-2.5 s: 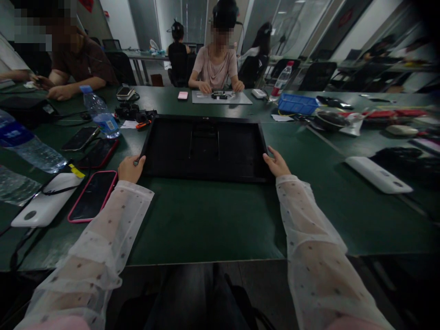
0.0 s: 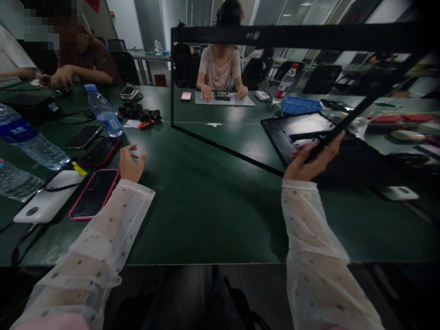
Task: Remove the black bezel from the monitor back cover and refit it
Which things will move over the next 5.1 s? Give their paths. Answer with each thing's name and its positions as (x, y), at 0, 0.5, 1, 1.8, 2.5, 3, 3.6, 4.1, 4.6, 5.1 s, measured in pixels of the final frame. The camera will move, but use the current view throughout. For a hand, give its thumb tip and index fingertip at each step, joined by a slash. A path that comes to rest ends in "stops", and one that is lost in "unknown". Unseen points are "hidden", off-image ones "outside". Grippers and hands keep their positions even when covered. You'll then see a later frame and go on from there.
black monitor bezel frame: (265, 92) (217, 131) (204, 148) (205, 157) (207, 139) (205, 104) (214, 99) (212, 131) (214, 141) (213, 146)
black monitor back cover: (323, 148) (323, 148) (323, 148) (323, 148) (323, 148) (286, 144) (246, 140) (213, 145) stops
left hand: (144, 154)/(137, 146) (147, 153)/(141, 151) (146, 157)/(141, 161) (171, 179)/(171, 167) (165, 164)/(160, 161) (155, 153)/(150, 152) (155, 153)/(149, 152) (165, 162)/(159, 158) (171, 170)/(168, 165) (164, 162)/(162, 154)
right hand: (309, 146)/(339, 131) (276, 150)/(287, 139) (260, 162)/(266, 151) (262, 166)/(262, 154) (321, 168)/(362, 161) unknown

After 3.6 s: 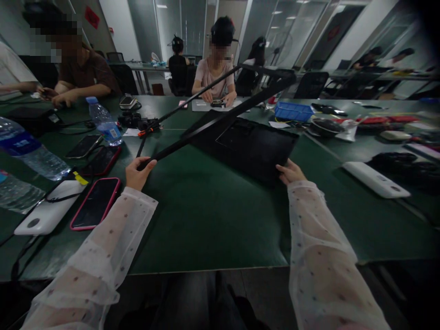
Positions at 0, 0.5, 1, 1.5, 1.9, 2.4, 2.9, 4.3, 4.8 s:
black monitor bezel frame: (210, 108) (209, 138) (212, 147) (211, 152) (209, 153) (208, 152) (208, 154) hidden hidden
black monitor back cover: (242, 145) (211, 151) (211, 151) (211, 153) (208, 153) (207, 154) (208, 155) hidden (314, 152)
left hand: (155, 161)/(149, 159) (165, 169)/(159, 165) (171, 176)/(168, 171) (164, 168)/(161, 161) (152, 168)/(151, 164) (152, 167)/(149, 167) (149, 164)/(147, 165) (139, 159)/(146, 165) (147, 161)/(148, 168)
right hand: (273, 166)/(277, 155) (288, 147)/(274, 150) (267, 162)/(269, 150) (267, 164)/(268, 154) (265, 163)/(266, 154) (263, 163)/(266, 154) (263, 159)/(265, 154) unknown

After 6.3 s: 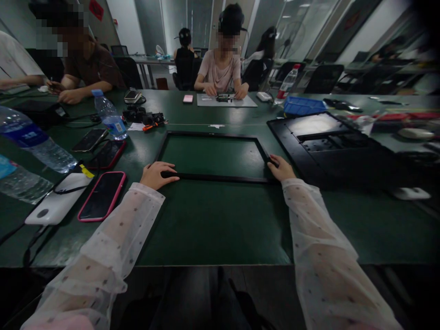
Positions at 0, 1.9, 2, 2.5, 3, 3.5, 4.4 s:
black monitor bezel frame: (213, 156) (228, 112) (230, 121) (219, 143) (220, 147) (209, 146) (213, 149)
black monitor back cover: (327, 148) hidden (222, 148) (218, 147) (219, 148) (209, 147) (213, 150)
left hand: (177, 178)/(175, 173) (166, 159)/(161, 157) (168, 161)/(163, 158) (177, 169)/(172, 165) (175, 169)/(175, 164) (156, 162)/(154, 161) (154, 164)/(152, 161)

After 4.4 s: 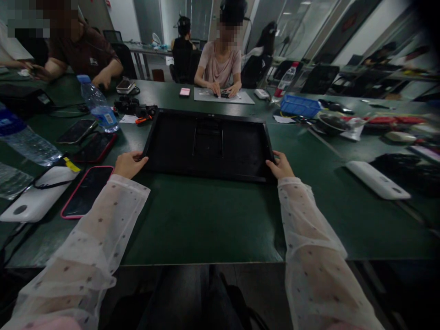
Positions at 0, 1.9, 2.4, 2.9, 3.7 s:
black monitor bezel frame: (208, 145) (297, 140) (342, 151) (347, 108) (209, 143)
black monitor back cover: (208, 146) (297, 142) (337, 152) (334, 153) (334, 153)
left hand: (147, 159)/(145, 156) (145, 153)/(144, 166) (147, 155)/(146, 166) (148, 154)/(148, 164) (149, 157)/(147, 151)
right hand: (264, 160)/(268, 150) (320, 176)/(342, 176) (333, 173)/(376, 168) (326, 154)/(357, 139) (268, 155)/(275, 144)

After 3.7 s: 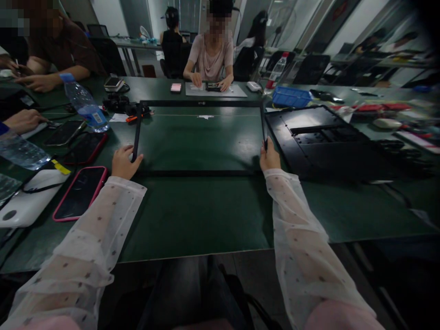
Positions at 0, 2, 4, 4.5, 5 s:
black monitor bezel frame: (201, 138) (196, 145) (201, 83) (215, 66) (209, 114)
black monitor back cover: (320, 142) (320, 142) (324, 139) (244, 127) (207, 138)
left hand: (142, 155)/(139, 150) (141, 157)/(140, 151) (147, 150)/(142, 148) (145, 148)/(140, 146) (156, 156)/(149, 152)
right hand: (259, 147)/(266, 136) (256, 151)/(257, 147) (305, 159)/(330, 157) (268, 151)/(285, 140) unknown

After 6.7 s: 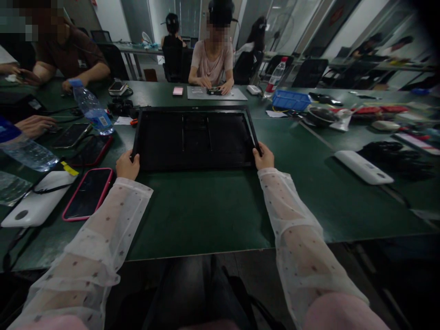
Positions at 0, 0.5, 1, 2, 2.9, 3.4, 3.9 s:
black monitor bezel frame: (195, 138) (196, 139) (201, 145) (214, 137) (325, 139) (328, 91) (235, 101)
black monitor back cover: (195, 139) (196, 141) (201, 146) (214, 138) (321, 143) (317, 143) (317, 143)
left hand: (138, 155)/(137, 151) (138, 153)/(136, 154) (141, 154)/(134, 156) (133, 152)/(137, 153) (137, 154)/(140, 155) (135, 152)/(140, 152) (141, 150)/(122, 134)
right hand: (251, 150)/(253, 142) (247, 148)/(251, 143) (255, 149)/(259, 146) (263, 151)/(269, 141) (299, 157)/(315, 142) (307, 143)/(329, 129) (286, 139)/(303, 127)

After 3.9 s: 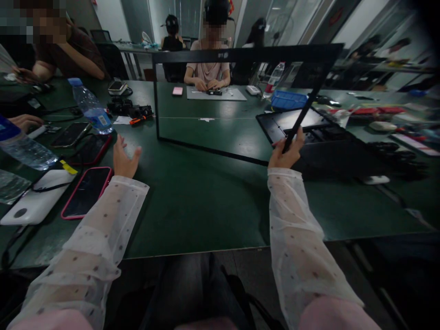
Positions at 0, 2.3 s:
black monitor bezel frame: (234, 101) (205, 92)
left hand: (140, 149)/(121, 133) (150, 149)/(147, 149)

